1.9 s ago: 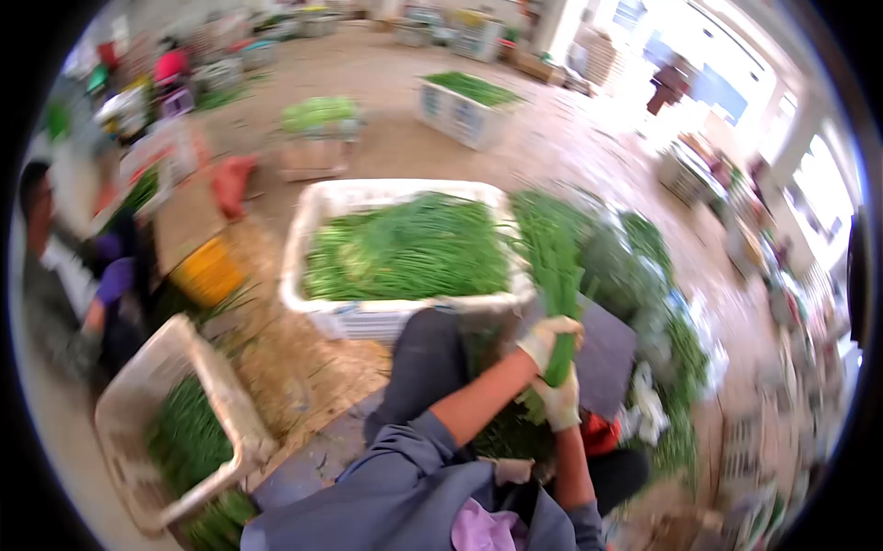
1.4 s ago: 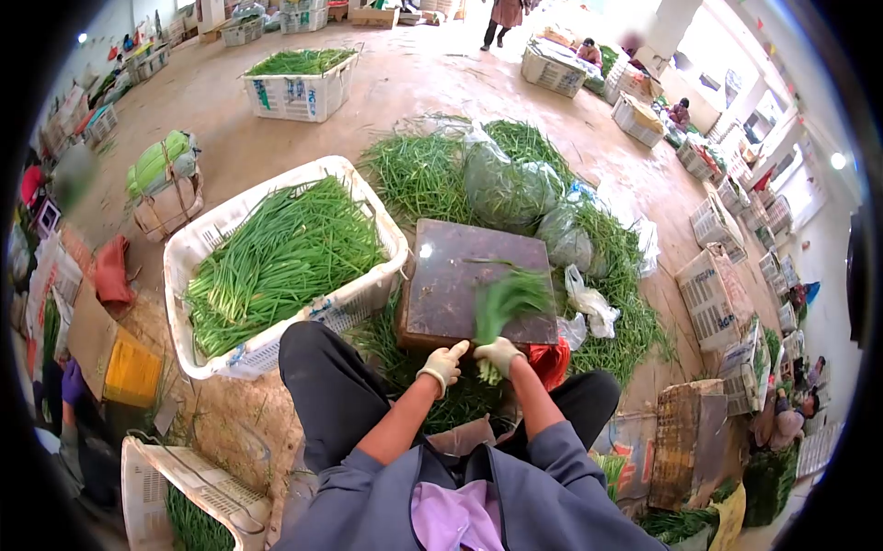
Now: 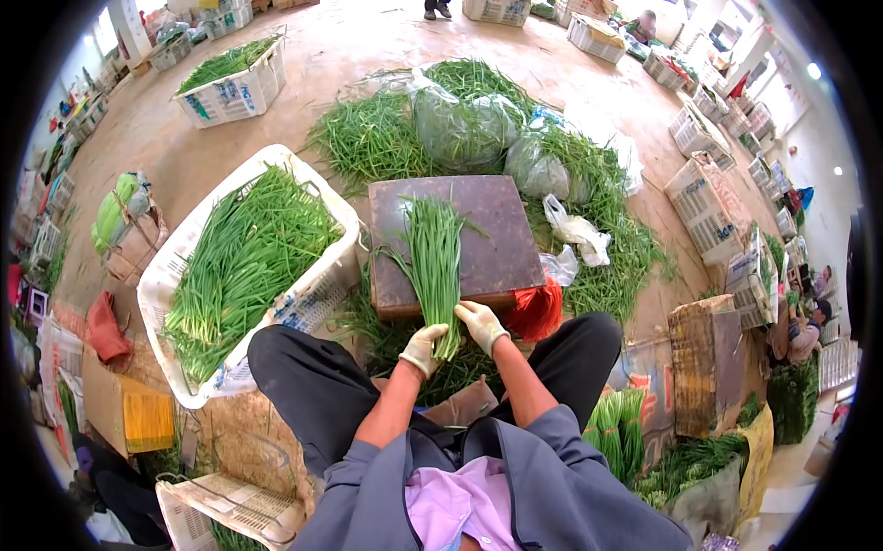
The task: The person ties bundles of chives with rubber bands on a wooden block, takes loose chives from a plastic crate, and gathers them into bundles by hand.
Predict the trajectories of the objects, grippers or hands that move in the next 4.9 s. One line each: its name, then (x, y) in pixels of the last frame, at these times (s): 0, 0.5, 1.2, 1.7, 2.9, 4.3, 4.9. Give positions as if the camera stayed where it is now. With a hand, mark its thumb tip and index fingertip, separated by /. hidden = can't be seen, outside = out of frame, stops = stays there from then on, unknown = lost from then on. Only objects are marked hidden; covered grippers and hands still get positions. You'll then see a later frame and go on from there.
bunch of green chives: (436, 273) (434, 269) (434, 269) (429, 269) (421, 266) (449, 283) (462, 284)
left hand: (440, 322)/(451, 319) (430, 319)/(447, 318) (447, 330)/(450, 318) (441, 330)/(445, 322) (438, 322)/(441, 319) (456, 339)/(460, 337) (440, 320)/(436, 311)
right hand: (457, 306)/(455, 303) (452, 308)/(454, 311) (455, 307)/(454, 306) (459, 304)/(459, 301) (462, 316)/(463, 315) (444, 311)/(430, 313) (450, 312)/(446, 308)

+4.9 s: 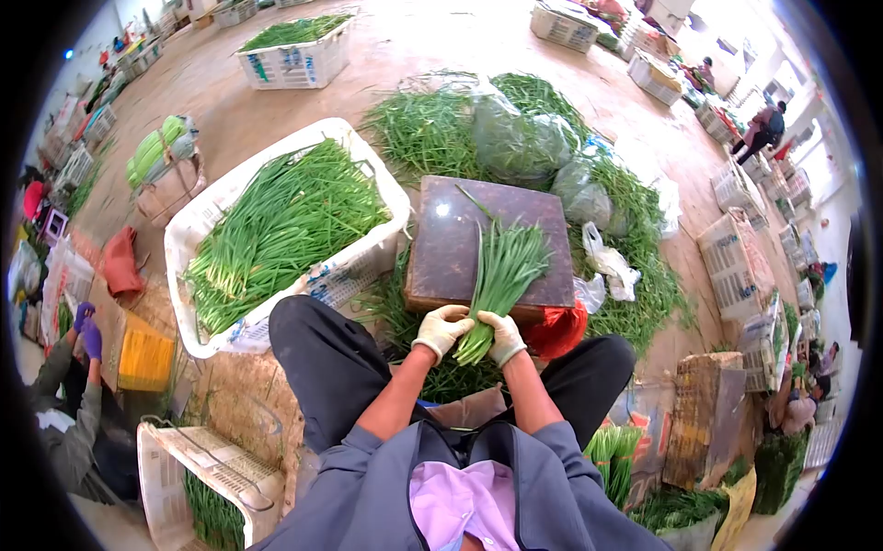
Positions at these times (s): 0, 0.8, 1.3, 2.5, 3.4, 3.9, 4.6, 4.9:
bunch of green chives: (499, 289) (561, 268) (493, 269) (472, 204) (381, 243) (367, 233) (373, 242) (368, 234)
left hand: (471, 319)/(469, 311) (471, 339)/(444, 317) (473, 317)/(460, 313) (512, 254)/(501, 234) (352, 205)/(360, 206) (318, 214)/(329, 215) (324, 222)/(336, 222) (317, 224)/(325, 223)
right hand: (482, 313)/(478, 309) (527, 287)/(527, 289) (501, 308)/(502, 307) (480, 268)/(483, 245) (474, 329)/(460, 336) (448, 284)/(456, 276) (467, 269)/(465, 267) (487, 297)/(492, 293)

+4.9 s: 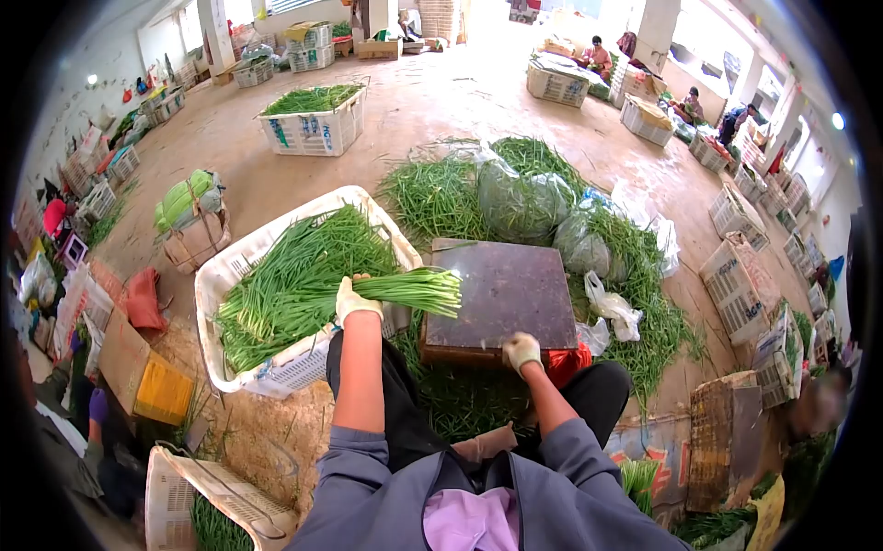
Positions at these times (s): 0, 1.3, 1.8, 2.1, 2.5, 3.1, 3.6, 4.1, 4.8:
bunch of green chives: (386, 288) (375, 289) (378, 283) (364, 288) (349, 291) (359, 284) (408, 264) (408, 289) (416, 292)
left hand: (341, 278)/(349, 277) (332, 264)/(337, 262) (345, 268)/(346, 254) (340, 268)/(344, 257) (315, 273)/(321, 255) (359, 271)/(365, 254) (429, 278)/(428, 268) (422, 300)/(434, 286) (422, 311)/(444, 301)
right hand: (494, 343)/(499, 340) (503, 370)/(504, 363) (440, 312)/(441, 311) (458, 346)/(460, 347) (484, 350)/(489, 338) (449, 310)/(465, 278) (364, 297)/(366, 283) (460, 281)/(462, 275) (482, 238)/(488, 224)

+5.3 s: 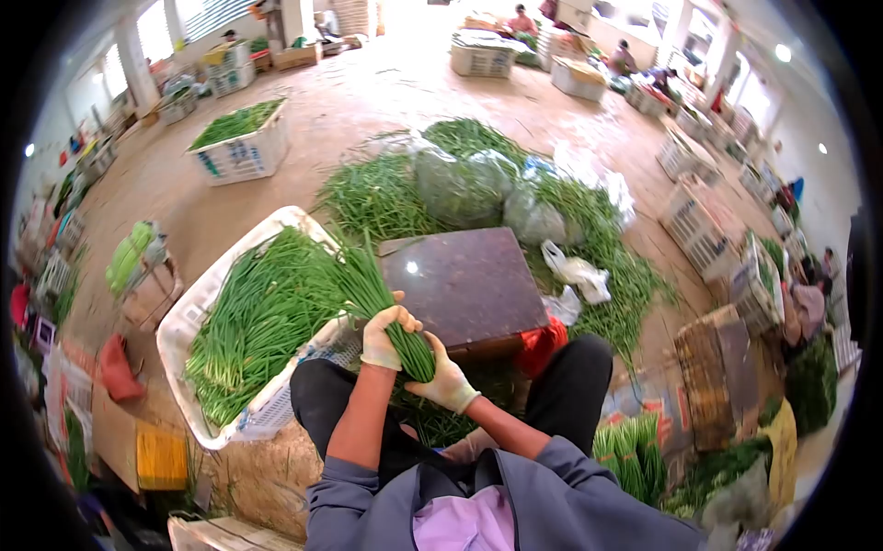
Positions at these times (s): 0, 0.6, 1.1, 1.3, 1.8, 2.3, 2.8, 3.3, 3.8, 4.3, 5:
bunch of green chives: (375, 303) (501, 310) (460, 283) (467, 311) (462, 311) (453, 302) (458, 325) (421, 331) (450, 320) (444, 313) (358, 292)
left hand: (394, 308)/(400, 294) (448, 345)/(437, 356) (452, 336)/(447, 320) (458, 351)/(472, 355) (464, 361)/(471, 361) (478, 370)/(474, 361) (471, 354)/(473, 358) (413, 340)/(409, 331) (418, 340)/(412, 332) (417, 335)/(410, 326) (387, 326)/(379, 316)
right hand: (408, 386)/(431, 331) (474, 356)/(478, 354) (452, 351)/(460, 335) (461, 352)/(461, 350) (473, 344)/(465, 344) (457, 355)/(469, 341) (447, 386)/(452, 375) (593, 352)/(590, 350) (561, 366)/(563, 365) (612, 412)/(613, 416) (463, 292)/(456, 298)

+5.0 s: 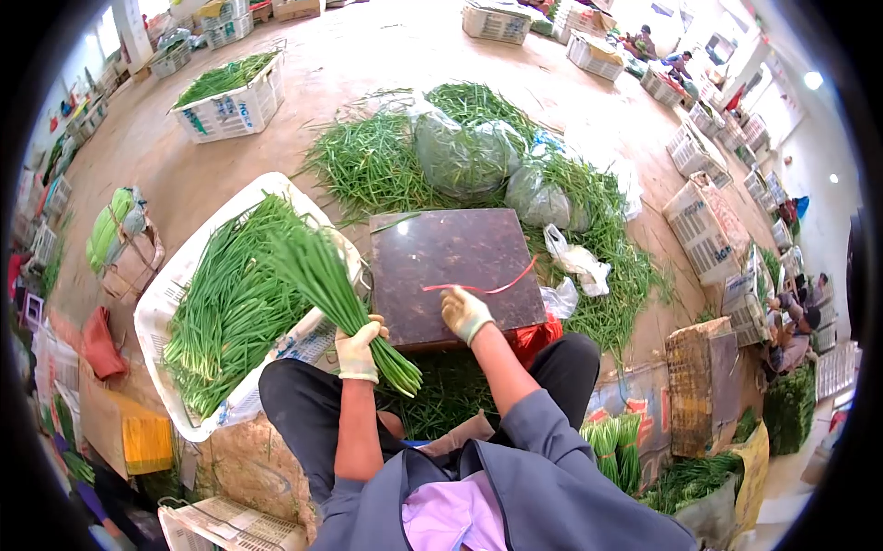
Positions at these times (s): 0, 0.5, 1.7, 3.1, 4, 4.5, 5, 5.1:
bunch of green chives: (342, 303) (418, 264) (470, 262) (478, 271) stops
red tie band: (483, 289) (453, 298) stops
large bunch of green chives: hidden hidden (204, 297) (308, 303) (279, 328) (212, 324) (188, 313) (188, 307)
left hand: (375, 324)/(366, 311) (432, 305)/(429, 287) (206, 354)/(173, 332) (287, 337)/(308, 314) (253, 297)/(258, 288) (168, 299)/(173, 289) (147, 283)/(151, 281) (147, 279)/(151, 284)
right hand: (459, 283)/(451, 289) (424, 355)/(444, 308) (460, 306)/(476, 274) (355, 365)/(336, 349) (387, 308)/(382, 328) (398, 378)/(398, 339) (387, 364)/(388, 361) (393, 371)/(396, 367)

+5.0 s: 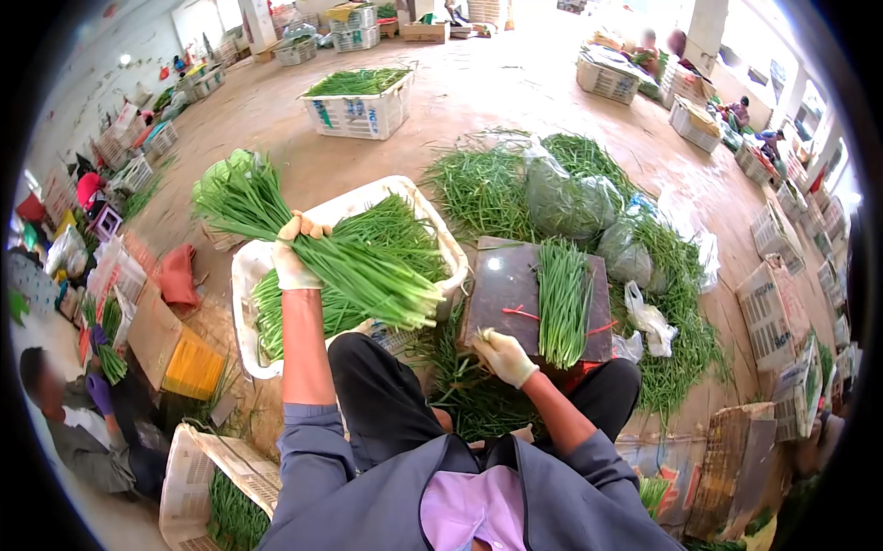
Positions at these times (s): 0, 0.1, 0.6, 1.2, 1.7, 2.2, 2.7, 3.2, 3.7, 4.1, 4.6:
large bunch of green chives: (324, 253) (324, 250) (352, 244) (344, 239) (388, 236) (368, 244) (362, 252) (356, 258) (359, 258) stops
few stray chive leaves: hidden hidden hidden (435, 336) (432, 304) (451, 309) (476, 319) (474, 313) (472, 313) (469, 337) (500, 329)
left hand: (297, 217)/(299, 218) (295, 215)/(296, 221) (345, 212)/(348, 217) (303, 213)/(306, 218) (329, 228)/(340, 226) (309, 235)/(321, 230) (306, 239)/(320, 233) (299, 246)/(312, 240) (303, 246)/(316, 243) (312, 246)/(323, 245) (304, 240)/(313, 241)
right hand: (472, 352)/(473, 352) (474, 362)/(477, 360) (425, 312)/(431, 304) (463, 353)/(466, 343) (432, 274)/(433, 274) (457, 277)/(458, 263) (474, 266)/(473, 261) (496, 258)/(491, 253) (481, 275)/(482, 269) (468, 288)/(461, 289) (522, 271)/(516, 268)

